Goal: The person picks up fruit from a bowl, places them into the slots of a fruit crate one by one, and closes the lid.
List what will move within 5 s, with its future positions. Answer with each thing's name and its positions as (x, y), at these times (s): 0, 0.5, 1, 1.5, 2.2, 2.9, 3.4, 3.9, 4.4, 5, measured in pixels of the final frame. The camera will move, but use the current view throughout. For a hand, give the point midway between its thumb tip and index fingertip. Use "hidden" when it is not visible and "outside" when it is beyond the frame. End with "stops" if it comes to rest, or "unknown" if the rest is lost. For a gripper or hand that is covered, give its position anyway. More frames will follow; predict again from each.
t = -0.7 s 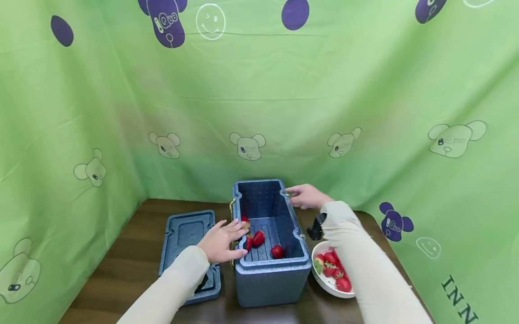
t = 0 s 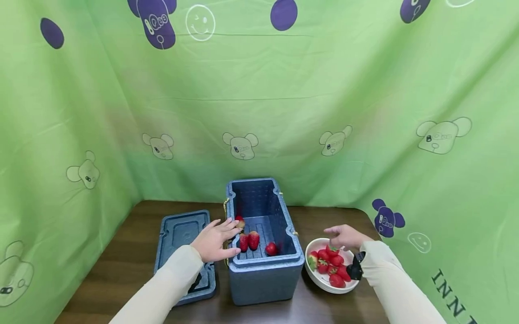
large strawberry with pale top and green leaves: (313, 259) (313, 259) (313, 259) (313, 259) (314, 259) (322, 238) (321, 222) (317, 212) (311, 207) (296, 193)
right hand: (341, 239) (335, 251) (328, 257) (326, 268) (324, 262) (334, 237) (334, 221) (326, 209) (323, 204) (308, 190)

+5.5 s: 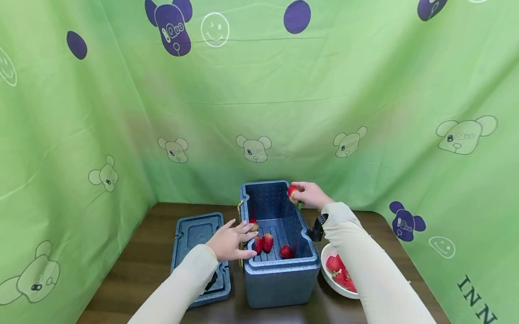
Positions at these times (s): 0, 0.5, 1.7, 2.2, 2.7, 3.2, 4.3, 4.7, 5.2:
large strawberry with pale top and green leaves: (294, 193) (273, 190) (256, 195) (255, 205) (255, 206) (257, 210) (276, 224) stops
right hand: (306, 190) (285, 186) (268, 193) (268, 202) (268, 204) (269, 209) (286, 197) (331, 209) (355, 239)

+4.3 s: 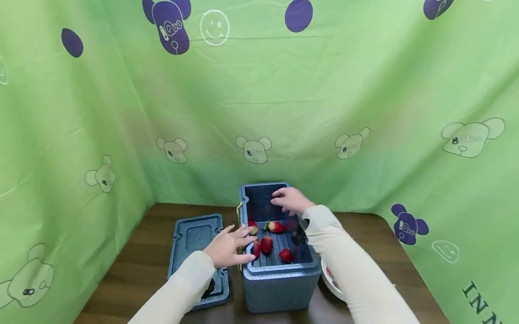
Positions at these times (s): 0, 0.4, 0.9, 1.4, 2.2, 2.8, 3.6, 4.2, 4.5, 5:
small red strawberry: hidden (340, 282) (340, 282) (340, 282) (339, 281) (337, 261) (337, 210) (312, 191) (299, 188) (281, 194)
right hand: (287, 199) (332, 212) (357, 243) (351, 269) (341, 280) (347, 262) (347, 210) (321, 192) (310, 189) (292, 193)

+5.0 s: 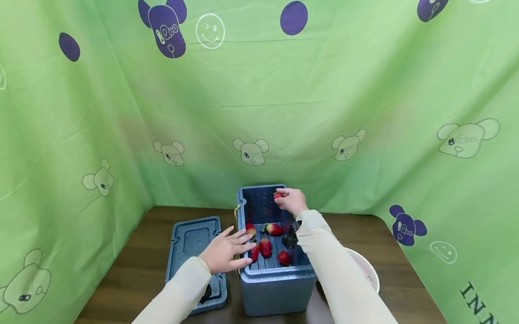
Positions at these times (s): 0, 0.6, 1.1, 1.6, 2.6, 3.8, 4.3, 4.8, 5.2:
small red strawberry: (278, 196) (256, 198) (254, 200) (252, 208) hidden hidden hidden hidden hidden
red fruit with long thin stem: (351, 293) (351, 293) (351, 293) (351, 293) (351, 293) (351, 293) (344, 286) (338, 281) (343, 258)
right hand: (290, 195) (267, 197) (267, 200) (265, 208) (283, 201) unknown

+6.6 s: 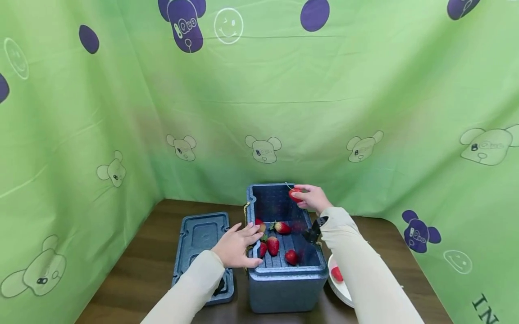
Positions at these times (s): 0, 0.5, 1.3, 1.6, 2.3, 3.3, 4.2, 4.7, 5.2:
red fruit with long thin stem: (297, 194) (269, 199) (262, 205) (263, 210) (264, 214) (266, 241) stops
right hand: (307, 190) (282, 192) (275, 204) (277, 209) (277, 215) (305, 199) (360, 267) unknown

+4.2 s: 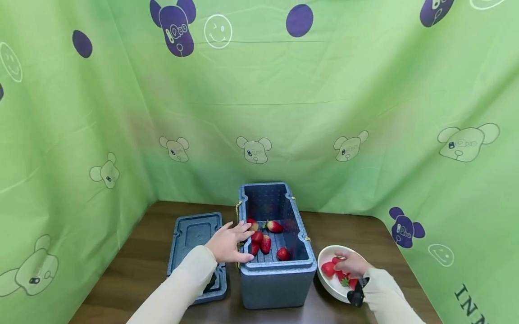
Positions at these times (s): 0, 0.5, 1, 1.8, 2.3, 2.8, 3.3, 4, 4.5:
plump red fruit: (328, 269) (327, 268) (326, 267) (335, 257) (337, 243) (333, 232) (326, 222) (303, 196) (279, 192)

